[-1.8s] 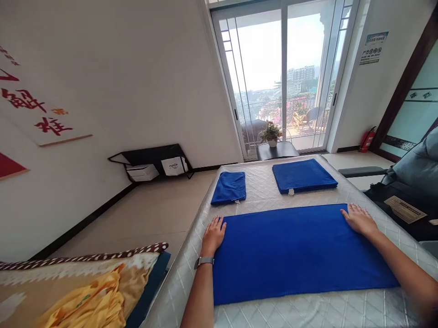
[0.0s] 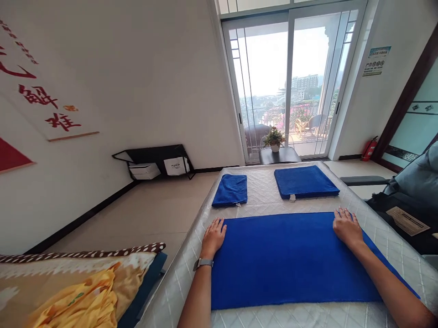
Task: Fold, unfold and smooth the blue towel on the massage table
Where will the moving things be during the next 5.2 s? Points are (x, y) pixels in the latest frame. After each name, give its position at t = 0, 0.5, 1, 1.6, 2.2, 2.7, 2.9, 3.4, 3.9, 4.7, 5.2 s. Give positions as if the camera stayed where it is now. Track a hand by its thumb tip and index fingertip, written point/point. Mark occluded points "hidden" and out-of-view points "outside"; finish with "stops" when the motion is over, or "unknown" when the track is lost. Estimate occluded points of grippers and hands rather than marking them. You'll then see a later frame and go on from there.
right hand: (332, 219)/(332, 210) (234, 258)/(241, 236) (306, 249)/(308, 231) (344, 245)/(348, 230) (250, 291)/(251, 261) (343, 267)/(347, 248) (369, 270)/(371, 252) (334, 250)/(339, 233) (226, 240)/(232, 225) (315, 218)/(317, 209) (336, 217)/(338, 209)

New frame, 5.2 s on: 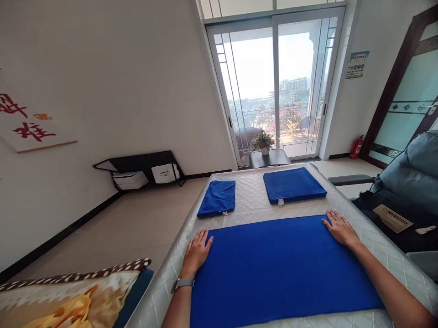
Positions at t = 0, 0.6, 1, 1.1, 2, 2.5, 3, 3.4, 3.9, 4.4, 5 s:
right hand: (324, 221)/(327, 212) (310, 222)/(309, 212) (232, 248)/(230, 236) (220, 249)/(220, 236) (212, 246)/(216, 231) (211, 248)/(216, 232) (240, 240)/(245, 226) (288, 233)/(289, 221) (326, 227)/(330, 216) (326, 226)/(330, 216) (285, 232)/(286, 222)

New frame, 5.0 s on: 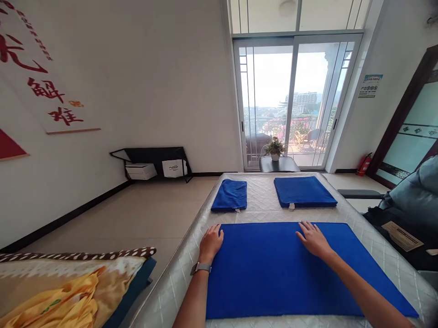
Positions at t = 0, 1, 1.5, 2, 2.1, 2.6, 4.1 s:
right hand: (297, 234)/(297, 225) (330, 233)/(333, 224) (341, 232)/(345, 225) (260, 255)/(263, 236) (233, 275)/(239, 249) (266, 273)/(269, 250) (238, 257)/(241, 240)

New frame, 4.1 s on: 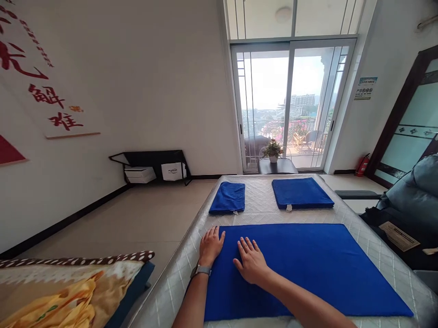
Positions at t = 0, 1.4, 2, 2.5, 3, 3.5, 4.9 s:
right hand: (235, 259)/(238, 242) (336, 234)/(341, 226) (336, 235)/(335, 224) (247, 250)/(248, 236) (273, 238)/(275, 226) (336, 235)/(339, 227) (223, 260)/(231, 243)

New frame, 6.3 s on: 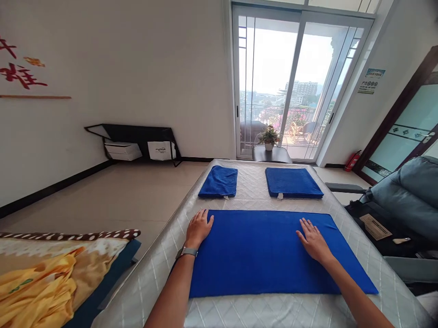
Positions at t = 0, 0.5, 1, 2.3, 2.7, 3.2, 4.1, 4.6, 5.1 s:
right hand: (298, 233)/(300, 221) (312, 224)/(315, 216) (325, 223)/(327, 216) (321, 258)/(325, 243) (337, 254)/(338, 240) (236, 241)/(236, 225) (324, 226)/(327, 218) (323, 223)/(327, 217) (239, 233)/(240, 220)

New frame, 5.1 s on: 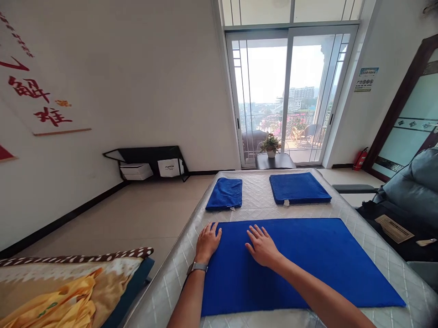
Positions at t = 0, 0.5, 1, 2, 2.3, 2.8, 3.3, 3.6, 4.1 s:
right hand: (246, 245)/(246, 231) (250, 236)/(253, 224) (326, 228)/(327, 219) (314, 223)/(311, 215) (260, 247)/(261, 232) (231, 239)/(237, 226) (284, 231)/(288, 220) (323, 229)/(324, 220) (325, 229)/(325, 218)

